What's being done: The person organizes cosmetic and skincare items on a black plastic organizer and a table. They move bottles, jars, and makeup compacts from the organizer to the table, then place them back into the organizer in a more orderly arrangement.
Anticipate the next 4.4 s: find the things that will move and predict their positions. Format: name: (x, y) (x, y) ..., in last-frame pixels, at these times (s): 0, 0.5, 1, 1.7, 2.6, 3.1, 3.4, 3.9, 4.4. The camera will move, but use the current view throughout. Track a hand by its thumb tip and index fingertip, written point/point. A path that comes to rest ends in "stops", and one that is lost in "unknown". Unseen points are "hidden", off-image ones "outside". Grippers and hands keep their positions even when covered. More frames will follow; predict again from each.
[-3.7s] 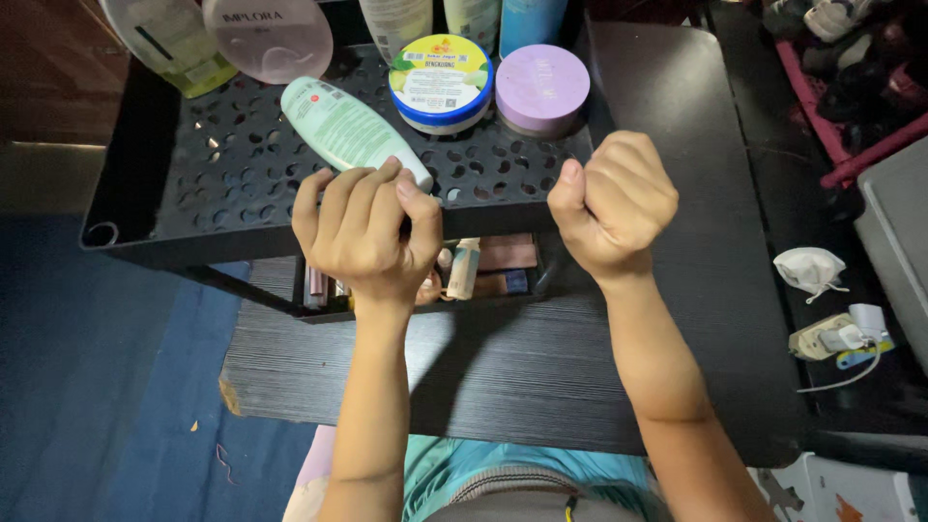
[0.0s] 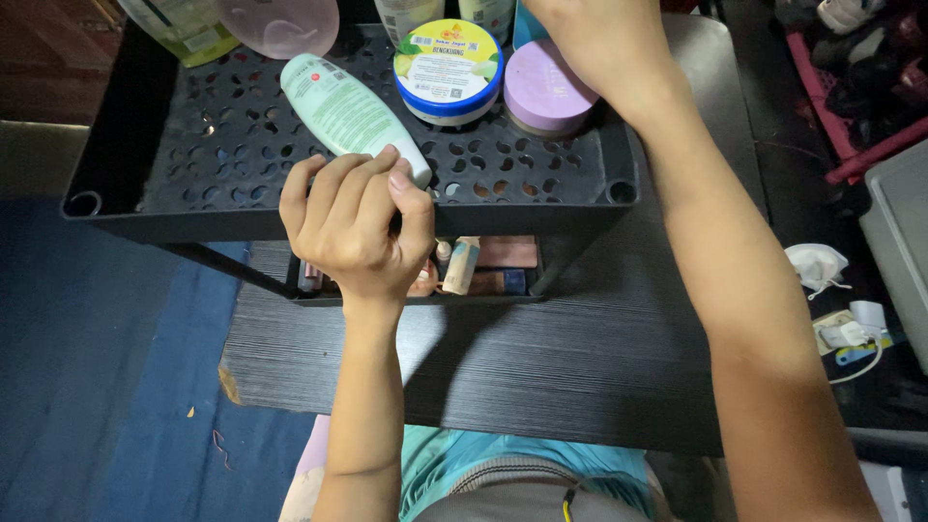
blue bottle with pale cap: hidden hidden (652, 3) (612, 252) (607, 253) (610, 253) stops
pale greenish-white tube: (487, 13) (487, 13) (487, 13) (487, 13) (487, 13) (492, 13) (606, 153) (818, 413) (656, 250)
cream-white tube: (407, 15) (407, 15) (407, 15) (407, 15) (407, 15) hidden hidden hidden (603, 310)
left hand: (397, 169)/(404, 175) (396, 171)/(404, 172) (392, 175)/(396, 172) (392, 171)/(396, 171) (446, 62)/(417, 37) (508, 10)/(486, 16) unknown

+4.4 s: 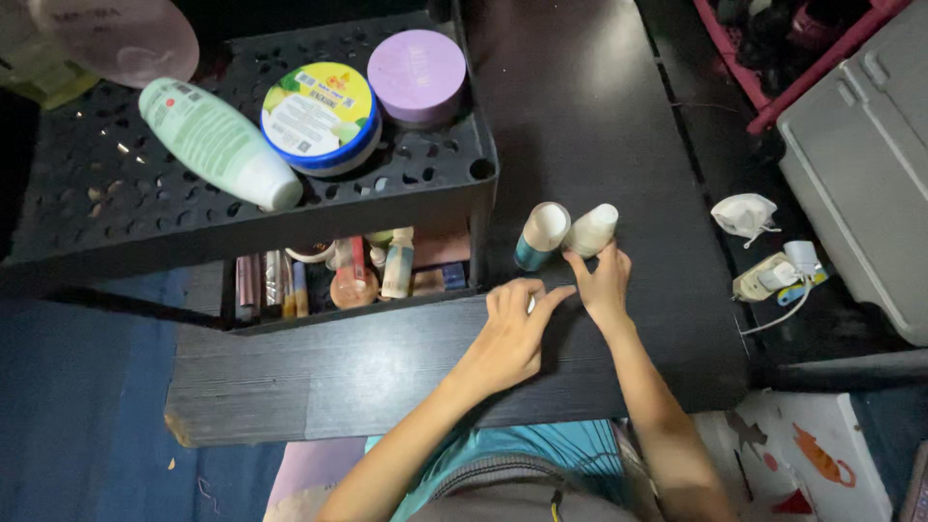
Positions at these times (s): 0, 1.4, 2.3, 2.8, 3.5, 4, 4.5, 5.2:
cream-white tube: (531, 302) (581, 259) stops
blue-lidded jar with yellow label: (320, 116) (320, 116) (276, 65) (284, 40) (484, 227) (546, 358) (529, 362) (544, 365)
round lilac jar: (416, 75) (416, 75) (437, 63) (443, 75) (628, 281) (610, 318) (623, 279) (605, 282)
left hand: (533, 336)/(566, 289) (525, 330)/(523, 297) (417, 84)/(396, 53) (456, 115)/(431, 45) (567, 277)/(592, 195) (566, 386)/(563, 307) (538, 377)/(543, 327) (555, 380)/(554, 315)
right hand: (566, 257)/(593, 242) (561, 278)/(590, 259) (587, 295)/(624, 269) (590, 296)/(630, 271) (646, 319)/(637, 283) (633, 309)/(635, 301) (622, 278)/(647, 257) (544, 354)/(544, 325)

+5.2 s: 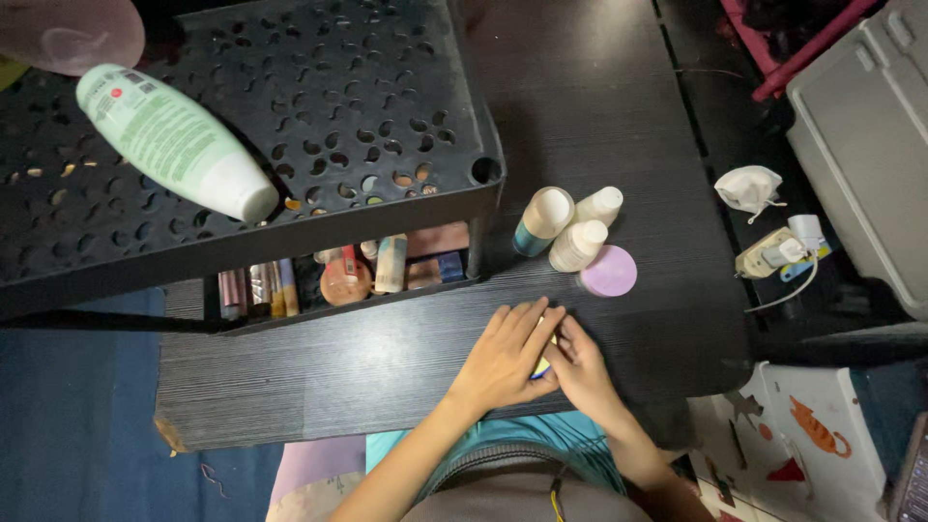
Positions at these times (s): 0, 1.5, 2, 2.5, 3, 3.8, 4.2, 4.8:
blue-lidded jar with yellow label: (542, 357) (526, 336) (519, 331) (523, 335) (536, 330) (548, 338) (551, 335) (565, 342)
left hand: (555, 373)/(554, 307) (537, 374)/(517, 293) (535, 362)/(497, 296) (533, 364)/(503, 299) (547, 363)/(521, 292) (555, 374)/(536, 304) (556, 370)/(539, 300) (561, 363)/(557, 298)
right hand: (542, 343)/(540, 313) (510, 360)/(530, 297) (510, 358)/(523, 295) (508, 357)/(527, 300) (676, 326)/(663, 323) unknown

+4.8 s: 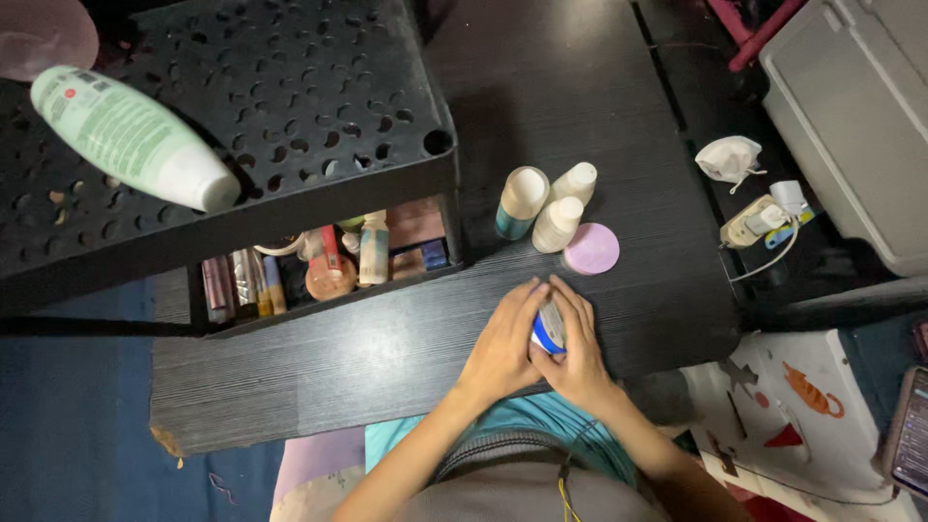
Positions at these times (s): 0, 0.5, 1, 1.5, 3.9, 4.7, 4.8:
blue-lidded jar with yellow label: (548, 326) (592, 252) (608, 190) (619, 176) stops
mint green lotion bottle: (133, 138) (133, 138) (133, 138) (133, 138) (702, 122) (601, 241) (602, 239)
round pink perfume bottle: (41, 35) (41, 35) (41, 35) (41, 35) outside (547, 134) (548, 138)
clear yellow bottle with yellow cap: outside outside outside outside hidden (485, 153) (487, 155)
left hand: (551, 349)/(540, 284) (516, 336)/(490, 277) (447, 307)/(426, 277) (379, 262)/(358, 237) (574, 27)/outside (547, 131)/(531, 124) (543, 130)/(530, 125)
right hand: (530, 341)/(551, 285) (560, 272)/(596, 236) (580, 212)/(625, 168) (586, 262)/(648, 237) (820, 160)/(836, 116) (598, 241)/(621, 212) (598, 239)/(619, 209)

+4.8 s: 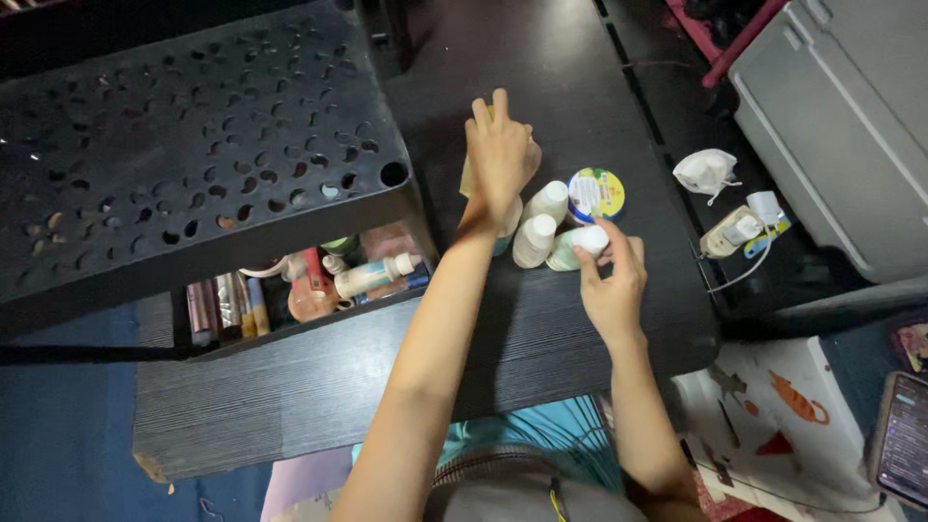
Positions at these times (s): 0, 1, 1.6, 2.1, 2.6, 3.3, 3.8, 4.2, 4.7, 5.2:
mint green lotion bottle: (577, 248) (591, 233) stops
round pink perfume bottle: (529, 155) (525, 179) (530, 172) (529, 171) (528, 172) (530, 181) stops
clear yellow bottle with yellow cap: (471, 171) hidden hidden (498, 152) (500, 155) (498, 175) stops
left hand: (524, 147)/(512, 143) (522, 164)/(503, 149) (539, 170)/(515, 142) (536, 176)/(520, 161) (534, 175)/(519, 161) (529, 196)/(514, 161) (396, 309)/(394, 305) (374, 310)/(372, 308) (370, 314)/(370, 311) (368, 317)/(367, 311)
right hand: (577, 249)/(595, 220) (575, 256)/(614, 210) (574, 254)/(615, 209) (576, 254)/(617, 211) (575, 254)/(617, 211) (587, 265)/(627, 235) (627, 312)/(645, 307) (921, 408)/outside (874, 389)/outside (882, 386)/outside

